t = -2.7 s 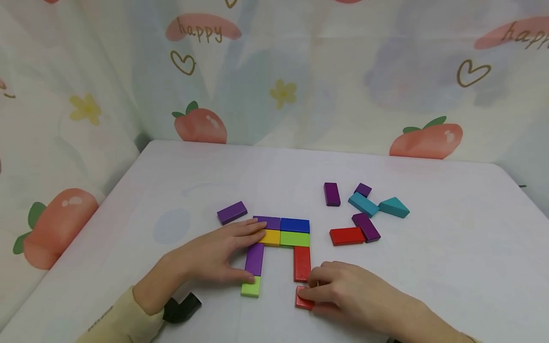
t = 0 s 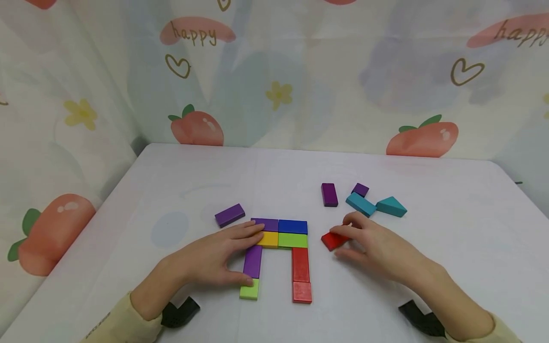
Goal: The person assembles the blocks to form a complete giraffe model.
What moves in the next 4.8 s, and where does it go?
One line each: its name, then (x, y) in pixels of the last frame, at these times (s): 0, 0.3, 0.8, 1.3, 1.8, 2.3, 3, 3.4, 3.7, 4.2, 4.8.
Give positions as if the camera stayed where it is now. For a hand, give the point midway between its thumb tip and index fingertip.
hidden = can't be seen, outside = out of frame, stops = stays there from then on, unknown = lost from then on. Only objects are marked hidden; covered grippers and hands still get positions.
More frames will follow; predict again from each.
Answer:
red rectangular block: (335, 238) (337, 239) (333, 235) (320, 231) stops
right hand: (343, 245) (342, 244) (338, 239) (328, 235) (327, 234) (327, 234) (328, 234) (339, 203) (338, 192) (334, 198) (334, 202)

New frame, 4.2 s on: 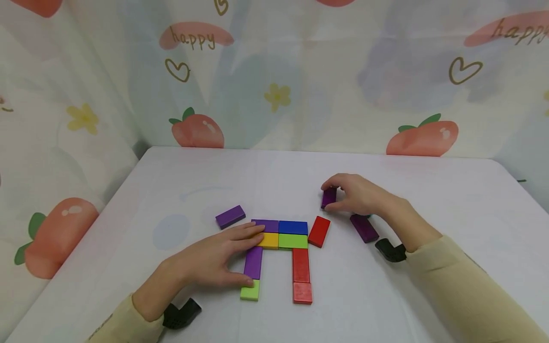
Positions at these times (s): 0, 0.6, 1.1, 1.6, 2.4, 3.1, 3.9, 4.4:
dark purple rectangular block: (364, 228) (364, 228) (364, 228) (364, 228) (364, 229) (354, 211) (337, 187) (335, 189)
right hand: (334, 199) (334, 202) (331, 206) (342, 202) (371, 229) (363, 214) (345, 187) (343, 187)

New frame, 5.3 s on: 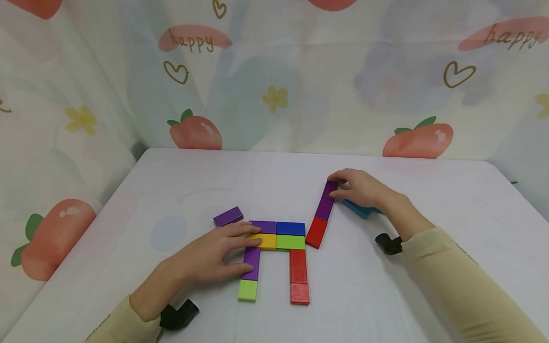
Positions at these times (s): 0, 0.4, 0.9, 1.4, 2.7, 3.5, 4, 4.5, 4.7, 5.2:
light blue rectangular block: (359, 210) (359, 210) (359, 207) (352, 202) (335, 173) stops
small purple square block: (356, 191) (356, 191) (356, 191) (356, 191) (356, 191) (356, 191) (356, 192) (355, 191) (352, 178) (345, 158)
right hand: (338, 186) (355, 190) (363, 209) (357, 200) (342, 169) (345, 169) (363, 184) (363, 190) (360, 179) (353, 159)

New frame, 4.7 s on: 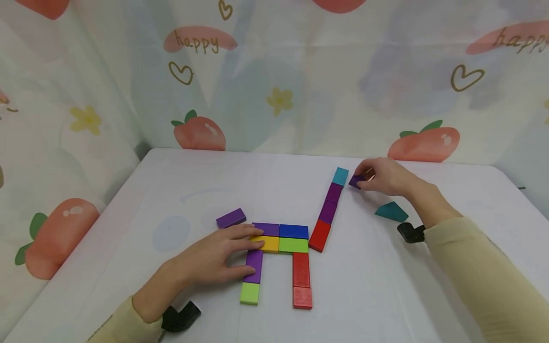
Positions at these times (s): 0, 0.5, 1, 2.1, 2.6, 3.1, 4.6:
small purple square block: (357, 181) (349, 161) (345, 166) stops
teal triangular block: (392, 212) (392, 212) (392, 212) (392, 212) (384, 198) (368, 177) (363, 172)
right hand: (364, 182) (358, 161) (355, 165) (386, 193) (389, 197) (374, 175) (318, 233)

